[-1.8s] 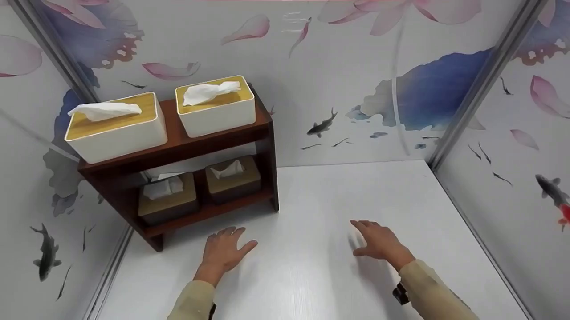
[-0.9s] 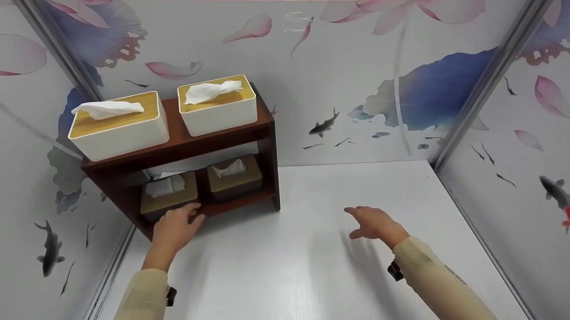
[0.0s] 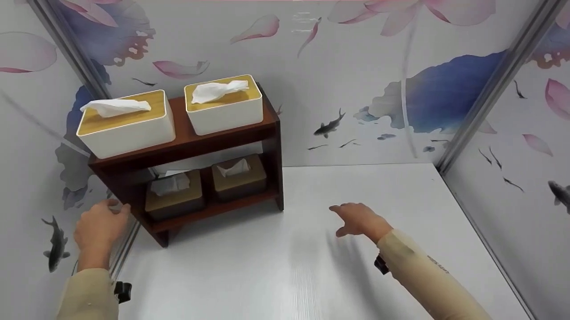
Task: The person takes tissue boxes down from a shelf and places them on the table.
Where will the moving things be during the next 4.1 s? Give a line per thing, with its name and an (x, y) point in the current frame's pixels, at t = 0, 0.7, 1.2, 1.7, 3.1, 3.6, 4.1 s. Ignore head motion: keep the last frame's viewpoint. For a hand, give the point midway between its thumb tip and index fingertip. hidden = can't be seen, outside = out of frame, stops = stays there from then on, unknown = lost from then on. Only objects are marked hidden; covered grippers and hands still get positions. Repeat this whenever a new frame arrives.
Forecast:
dark red wooden shelf: (196, 163) (196, 163) (196, 162) (199, 163) (207, 163) (221, 161) (238, 158)
white tissue box with bamboo lid: (224, 104) (224, 104) (224, 104) (224, 104) (224, 104) (250, 103) (271, 102)
white tissue box with bamboo lid: (127, 123) (127, 123) (127, 123) (127, 123) (127, 123) (156, 120) (177, 114)
left hand: (129, 202) (111, 173) (105, 164) (106, 166) (118, 167) (133, 161) (152, 150)
right hand: (338, 222) (325, 214) (317, 205) (309, 174) (287, 117) (300, 122) (317, 123)

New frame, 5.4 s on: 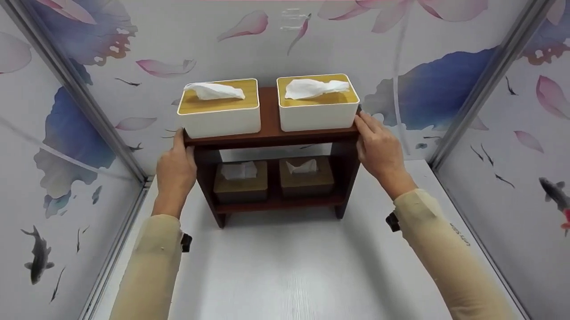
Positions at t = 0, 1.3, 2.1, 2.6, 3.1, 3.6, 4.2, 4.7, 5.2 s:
dark red wooden shelf: (276, 156) (288, 153) stops
white tissue box with bamboo lid: (317, 102) (332, 101) (332, 100) (332, 100) (332, 101) (332, 100) (329, 105) (333, 110) (336, 118)
white tissue box with bamboo lid: (220, 108) (235, 105) stops
left hand: (192, 138) (209, 137) stops
right hand: (362, 127) (376, 126) (371, 125) unknown

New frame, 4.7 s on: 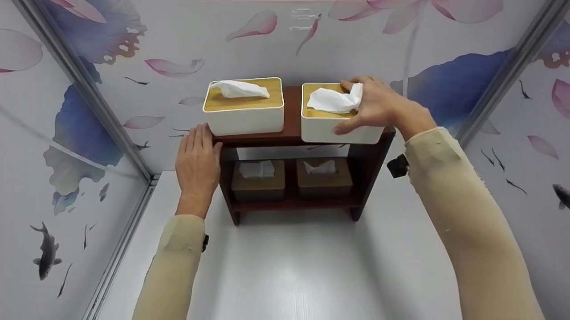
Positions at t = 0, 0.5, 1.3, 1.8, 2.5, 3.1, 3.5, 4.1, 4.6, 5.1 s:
white tissue box with bamboo lid: (343, 112) (346, 120) (340, 160) (340, 187) (356, 214) (369, 227) (381, 236) (395, 246) (401, 249) (401, 247)
right hand: (342, 108) (345, 115) (343, 156) (346, 183) (357, 210) (369, 223) (380, 232) (393, 242) (399, 245) (400, 244)

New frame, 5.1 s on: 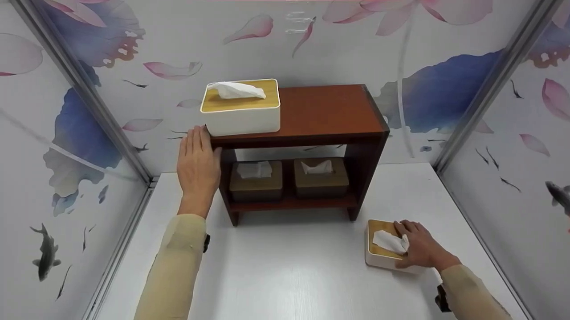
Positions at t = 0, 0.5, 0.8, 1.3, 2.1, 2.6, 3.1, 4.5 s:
right hand: (396, 242) (399, 243) (400, 244) (405, 243) (396, 237) (385, 224) (373, 224) (329, 202)

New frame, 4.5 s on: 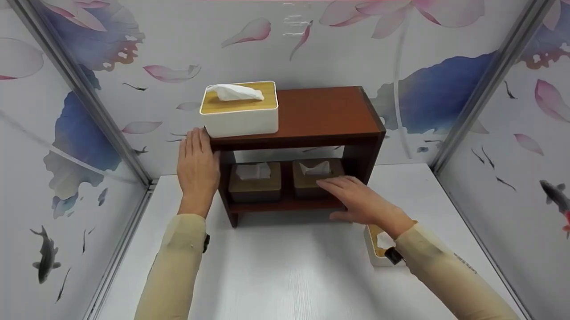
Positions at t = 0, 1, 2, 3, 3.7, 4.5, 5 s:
white tissue box with bamboo lid: (239, 109) (239, 109) (241, 109) (260, 114) (266, 116) (266, 119) (270, 129)
right hand: (327, 202) (300, 156) (267, 109) (288, 118) (277, 108) (276, 115) (277, 125)

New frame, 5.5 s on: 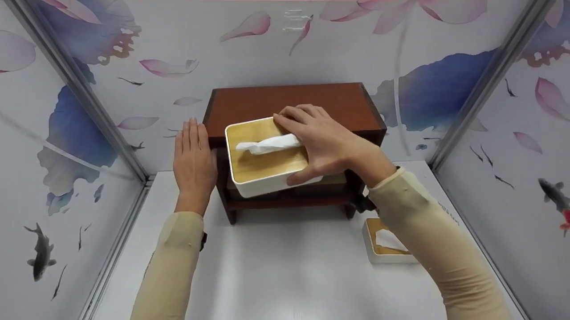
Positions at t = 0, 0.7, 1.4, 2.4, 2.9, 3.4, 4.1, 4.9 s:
white tissue box with bamboo lid: (273, 156) (290, 194) (315, 223) (334, 241) stops
right hand: (284, 150) (301, 191) (322, 221) (338, 239) (337, 241) (337, 241) (338, 244) (322, 222)

